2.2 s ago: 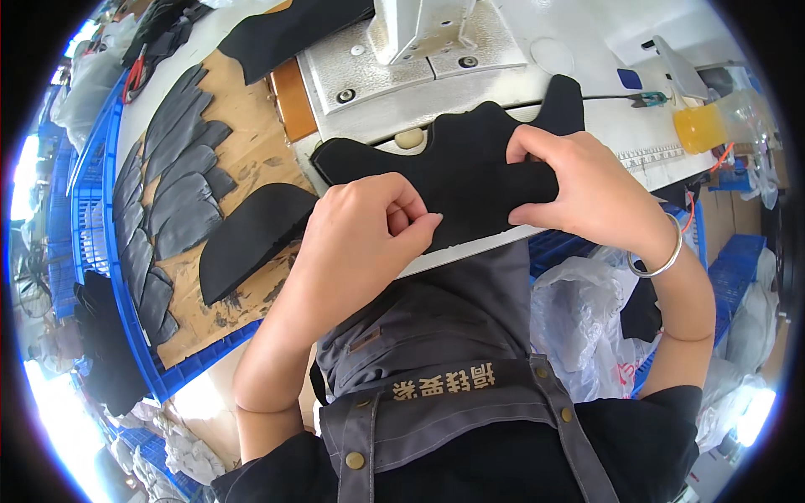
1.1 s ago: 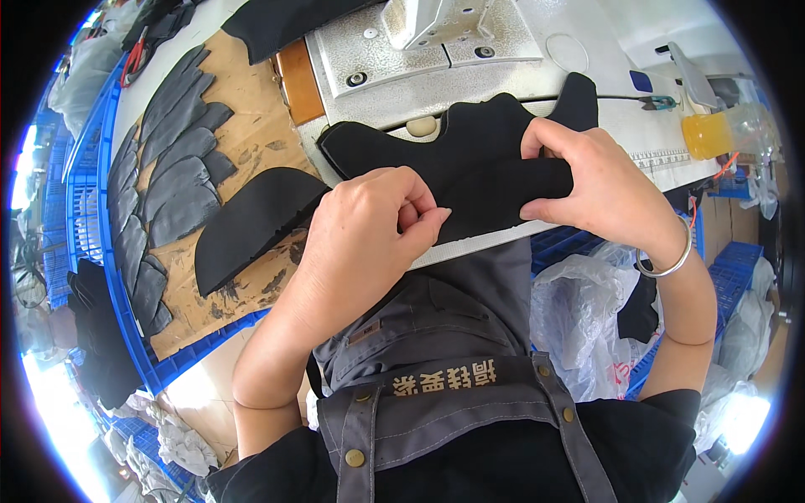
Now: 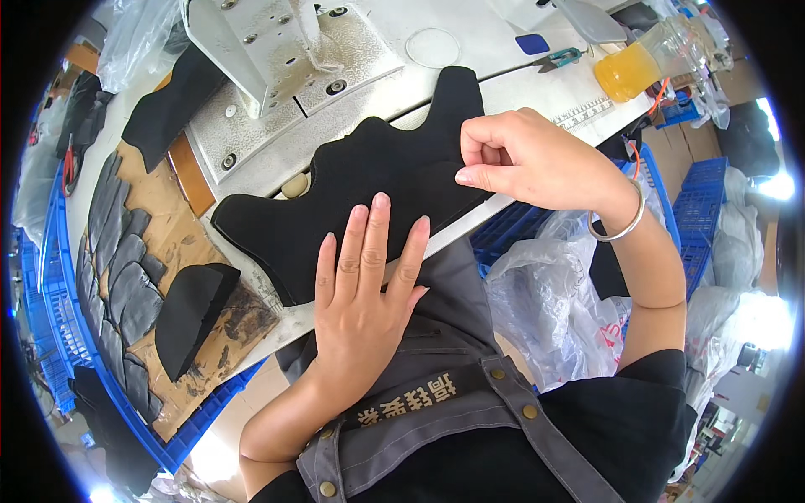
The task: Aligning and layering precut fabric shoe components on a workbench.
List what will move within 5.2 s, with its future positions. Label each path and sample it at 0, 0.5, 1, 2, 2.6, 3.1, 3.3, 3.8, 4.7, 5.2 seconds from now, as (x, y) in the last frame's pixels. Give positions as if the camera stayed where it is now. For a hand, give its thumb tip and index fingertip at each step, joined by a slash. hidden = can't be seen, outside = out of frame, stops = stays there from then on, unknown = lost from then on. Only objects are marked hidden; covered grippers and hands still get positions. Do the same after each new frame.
black scalloped fabric shoe panel: (371, 182) (371, 182) (435, 150) (235, 43) (201, 84) (174, 93) stops
black half-moon fabric patch: (405, 205) (401, 206) (421, 199) (241, 56) (201, 100) (185, 104) stops
black half-moon fabric patch: hidden hidden hidden (49, 262) (49, 262) (49, 262) (49, 262) (64, 244) (48, 264) (37, 284)
right hand: (465, 179)/(488, 168) (449, 224)/(418, 168) (496, 170)/(521, 117) (442, 205)/(415, 170) (445, 189)/(421, 162) (450, 186)/(424, 163) (450, 184)/(424, 161) (450, 184)/(423, 160) (147, 198)/(131, 192) (147, 218)/(136, 199)

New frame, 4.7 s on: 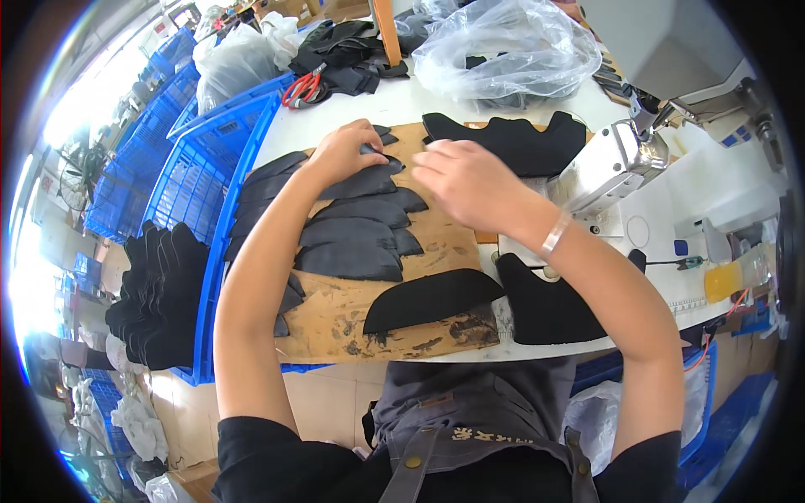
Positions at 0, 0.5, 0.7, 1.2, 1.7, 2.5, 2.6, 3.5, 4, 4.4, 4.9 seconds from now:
black half-moon fabric patch: (369, 150) (327, 143) (253, 131) (303, 184) (574, 290) (595, 312) (596, 313) (588, 314) (588, 315) (581, 317) (575, 319)
left hand: (383, 161)/(376, 153) (293, 113)/(297, 114) (206, 108)/(222, 114) (263, 148)/(269, 143) (504, 301)/(517, 255) (569, 325)/(543, 315) (569, 330)/(541, 315) (565, 334)/(544, 313) (568, 334)/(545, 316) (564, 332)/(546, 314) (552, 329)/(539, 316)
right hand: (431, 192)/(420, 175) (395, 199)/(393, 177) (398, 174)/(390, 154) (365, 189)/(355, 143) (572, 296)/(566, 277) (593, 332)/(598, 302) (593, 334)/(599, 303) (590, 339)/(592, 301) (594, 338)/(594, 302) stops

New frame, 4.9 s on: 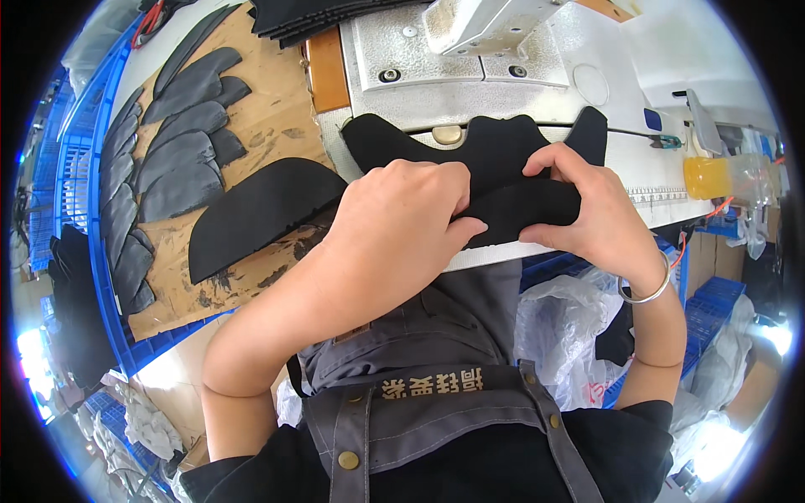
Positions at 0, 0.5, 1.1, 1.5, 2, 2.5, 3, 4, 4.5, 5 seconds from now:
black scalloped fabric shoe panel: (491, 161) (491, 161) (491, 161) (491, 161) (491, 161) (491, 161) (514, 190) outside outside outside
black half-moon fabric patch: (503, 210) (504, 213) (512, 208) (524, 205) (508, 203) (508, 203) (551, 238) hidden hidden hidden
left hand: (468, 226)/(443, 208) (463, 221)/(445, 204) (443, 235)/(477, 169) (475, 298)/(514, 214) (468, 293)/(526, 230) (490, 287)/(525, 207) (510, 265)/(544, 216) (328, 40)/outside (229, 23)/outside (124, 74)/(131, 42)
right hand: (531, 234)/(539, 175) (532, 234)/(540, 174) (531, 230)/(538, 174) (564, 208)/(563, 178) (563, 210)/(567, 185) (530, 245)/(538, 184) (616, 262)/(613, 251) (655, 270)/(660, 261) (589, 330)/(627, 321) (590, 313)/(622, 303)

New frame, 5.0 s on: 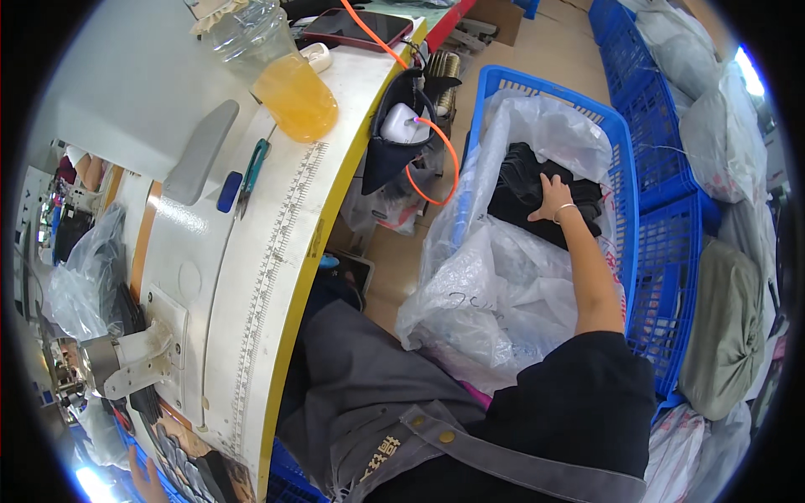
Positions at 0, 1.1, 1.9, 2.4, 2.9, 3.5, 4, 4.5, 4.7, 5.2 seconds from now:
stack of black scalloped shoe panels: (541, 201) (256, 378) (222, 401) (183, 405) stops
black scalloped fabric shoe panel: (545, 205) (273, 375) (210, 399) (196, 387) stops
black half-moon fabric patch: (199, 482) (199, 482) (199, 482) (196, 470) outside (141, 453) (195, 420) (207, 411) stops
left hand: (145, 460)/(131, 446) (201, 502)/(184, 488) (220, 475)/(214, 479) (202, 472)/(202, 470) outside outside/(155, 492) (196, 415)/(196, 425) (228, 433)/(203, 433) stops
right hand: (531, 221)/(543, 172) (251, 406)/(227, 349) (219, 417)/(173, 405) (201, 453)/(196, 455) (203, 453)/(196, 455) (179, 474)/(155, 449) (211, 417)/(195, 379) (238, 410)/(218, 379) (235, 408)/(211, 381) (236, 405)/(209, 382)

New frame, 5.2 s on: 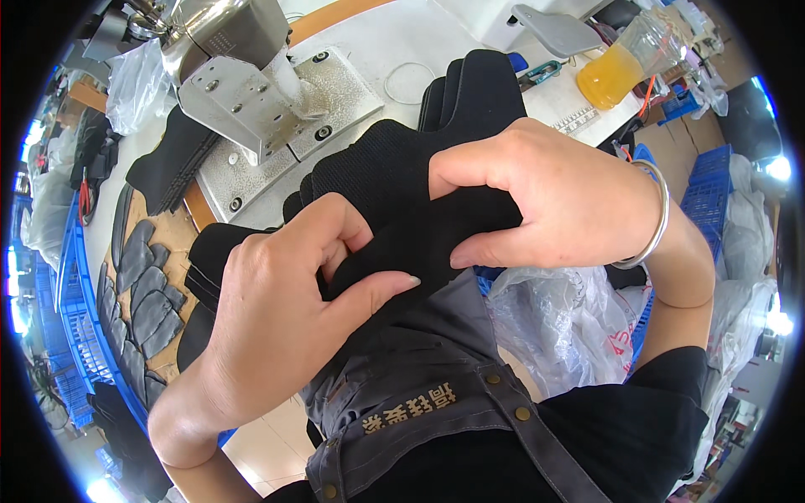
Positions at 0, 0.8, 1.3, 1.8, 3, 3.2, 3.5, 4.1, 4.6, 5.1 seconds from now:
black scalloped fabric shoe panel: (386, 186) (386, 186) (386, 186) (386, 186) (386, 186) (386, 186) (349, 205) (105, 115) (169, 148) (169, 148)
black half-moon fabric patch: (421, 239) (406, 253) (443, 231) (402, 235) (411, 231) (411, 231) (385, 249) (245, 191) (179, 163) (179, 163)
left hand: (390, 287)/(345, 263) (364, 295)/(305, 301) (422, 358)/(397, 252) (386, 346)/(354, 235) (394, 320)/(424, 251) (404, 341)/(391, 227) (373, 351)/(331, 228) (98, 182)/(81, 139) (117, 194)/(113, 192) (115, 194)/(112, 187)
right hand: (467, 253)/(445, 203) (468, 261)/(466, 191) (456, 263)/(454, 196) (447, 231)/(477, 181) (482, 213)/(505, 159) (485, 251)/(431, 176) (515, 191)/(511, 142) (487, 227)/(454, 226) (514, 232)/(486, 216) (510, 240)/(485, 226)

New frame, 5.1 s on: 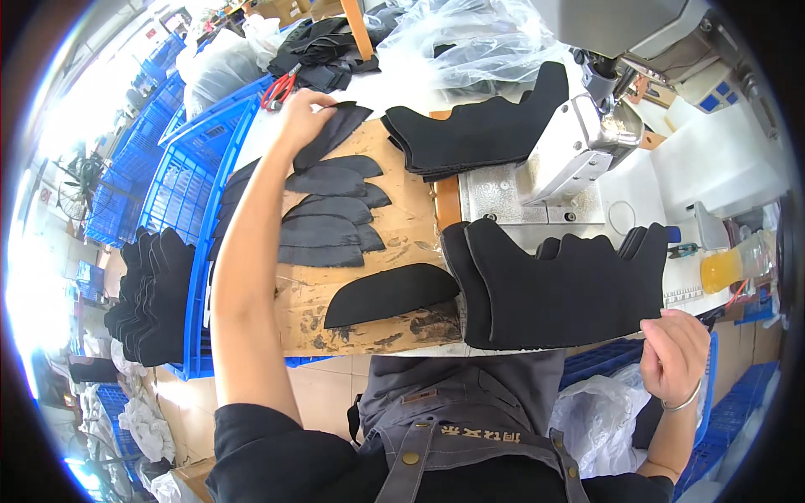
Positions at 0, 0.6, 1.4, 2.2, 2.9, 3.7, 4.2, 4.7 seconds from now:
black half-moon fabric patch: (323, 136) (452, 218) (696, 314) (550, 318) (585, 311) (578, 311) stops
black half-moon fabric patch: (348, 124) (410, 265) (366, 288) (437, 271) stops
left hand: (332, 112)/(331, 103) (363, 227)/(367, 205) (381, 242)/(413, 242) (573, 314)/(555, 261) (550, 319)/(536, 305) (542, 330)/(519, 310) (545, 336)/(525, 313) (545, 336)/(524, 314)
right hand: (649, 340)/(648, 324) (483, 211)/(483, 217) (744, 297)/(729, 260) (604, 268)/(570, 189) (619, 326)/(616, 298) (611, 326)/(628, 306) stops

